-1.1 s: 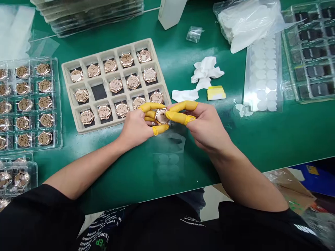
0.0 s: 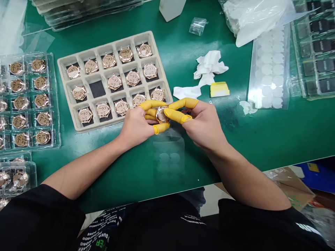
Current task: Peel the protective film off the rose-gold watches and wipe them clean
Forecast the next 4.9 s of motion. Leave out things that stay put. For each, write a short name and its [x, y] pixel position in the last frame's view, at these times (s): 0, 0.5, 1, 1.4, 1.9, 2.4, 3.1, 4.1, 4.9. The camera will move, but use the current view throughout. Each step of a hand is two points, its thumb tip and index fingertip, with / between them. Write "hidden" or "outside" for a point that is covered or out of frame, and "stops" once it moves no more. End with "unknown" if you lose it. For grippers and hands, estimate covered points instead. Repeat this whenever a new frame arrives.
rose-gold watch case: [162, 115] [164, 114] [163, 115] [161, 114] [162, 114] [160, 114] [164, 118] hidden [91, 89]
rose-gold watch case: [79, 93] [79, 93] [79, 93] [79, 93] [79, 93] [79, 93] [79, 93] hidden [162, 112]
small yellow and white wiping pad: [220, 89] [219, 90] [220, 88] [177, 115] [181, 108] [168, 119] hidden [183, 100] [183, 100]
left hand: [169, 127]/[167, 107] [169, 128]/[166, 107] [168, 128]/[166, 107] [168, 128]/[166, 107] [169, 128]/[167, 107] [165, 129]/[164, 108] [167, 129]/[169, 110] [157, 109]/[163, 106] [168, 129]/[166, 105]
right hand: [164, 114]/[166, 111] [211, 96]/[221, 85] [219, 91]/[227, 92] [174, 116]/[180, 115] [174, 114]/[177, 111] [166, 123]/[165, 123] [175, 111]/[173, 92] [86, 97]/[83, 95] [150, 123]/[154, 104]

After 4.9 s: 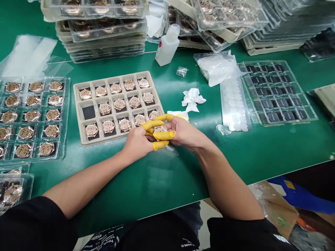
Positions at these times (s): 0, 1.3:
right hand: [152, 138]/[154, 123] [162, 129]/[161, 126]

